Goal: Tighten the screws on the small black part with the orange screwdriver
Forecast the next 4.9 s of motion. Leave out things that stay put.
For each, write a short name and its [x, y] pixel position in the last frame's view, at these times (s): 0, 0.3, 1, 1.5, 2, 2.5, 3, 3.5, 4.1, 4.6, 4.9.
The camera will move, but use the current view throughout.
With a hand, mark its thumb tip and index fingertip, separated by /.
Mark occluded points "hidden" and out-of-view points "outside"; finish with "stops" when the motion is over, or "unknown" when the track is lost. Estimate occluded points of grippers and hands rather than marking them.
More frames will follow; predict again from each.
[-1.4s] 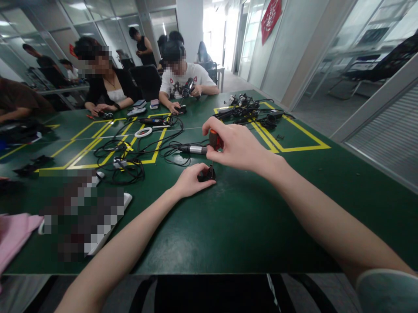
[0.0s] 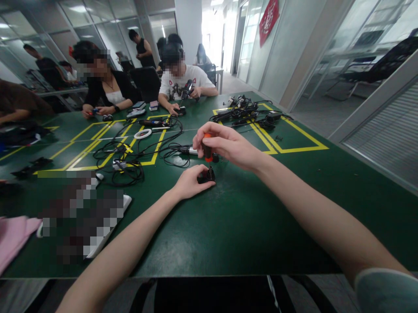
orange and black screwdriver: [208, 152] [210, 151] [218, 149] [216, 150] stops
right hand: [200, 143]/[200, 142] [203, 131]/[201, 139] [211, 123]/[217, 137] [210, 128]/[214, 140] [208, 127]/[211, 139] [208, 129]/[211, 138] [208, 131]/[213, 138] [207, 113]/[207, 140] [209, 118]/[209, 141] [208, 114]/[210, 139] [205, 116]/[209, 143]

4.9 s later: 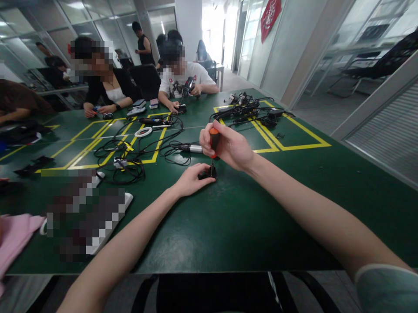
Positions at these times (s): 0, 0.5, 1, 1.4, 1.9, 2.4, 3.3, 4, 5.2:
right hand: [207, 113]/[210, 140] [208, 115]/[212, 138] [206, 117]/[210, 137] [207, 119]/[210, 135] [209, 119]/[213, 137] [209, 121]/[214, 137] [215, 117]/[215, 141] [210, 119]/[212, 140] [210, 118]/[213, 142]

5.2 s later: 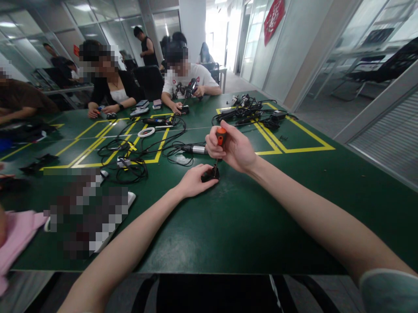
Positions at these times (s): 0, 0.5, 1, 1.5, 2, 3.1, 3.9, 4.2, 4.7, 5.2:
right hand: [215, 119]/[217, 143] [215, 114]/[215, 143] [217, 118]/[218, 144] [218, 111]/[216, 143] [221, 109]/[216, 144] [219, 112]/[214, 141] [224, 113]/[217, 146] [218, 120]/[215, 147] [218, 121]/[215, 152] [218, 125]/[215, 157]

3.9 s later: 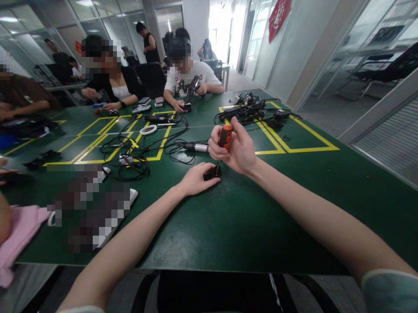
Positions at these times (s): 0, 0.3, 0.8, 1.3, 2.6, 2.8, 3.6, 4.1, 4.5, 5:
orange and black screwdriver: [224, 143] [221, 144] [220, 146] [221, 147] [215, 146] [216, 145] [217, 146] [210, 149] [218, 144] [221, 145]
right hand: [228, 111]/[220, 144] [222, 117]/[218, 145] [222, 119]/[218, 150] [222, 123]/[218, 155] [217, 129]/[212, 153] [224, 127]/[213, 154] [222, 133]/[215, 158] [200, 159]/[201, 164] [213, 154]/[200, 122] [215, 143]/[201, 130]

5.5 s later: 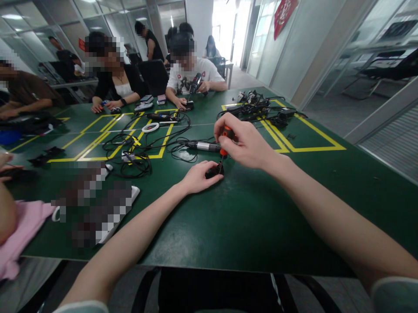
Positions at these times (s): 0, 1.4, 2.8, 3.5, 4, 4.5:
right hand: [217, 138]/[214, 137] [215, 143]/[211, 131] [215, 135]/[203, 127] [219, 125]/[216, 135] [224, 118]/[220, 128] [220, 122]/[224, 129]

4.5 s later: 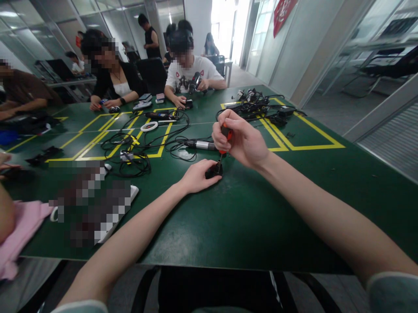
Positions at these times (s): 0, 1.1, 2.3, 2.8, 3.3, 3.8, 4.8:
right hand: [219, 121]/[223, 127] [223, 113]/[221, 132] [230, 103]/[222, 138] [234, 104]/[222, 140] [228, 111]/[219, 141] [230, 114]/[218, 145] [215, 123]/[230, 134]

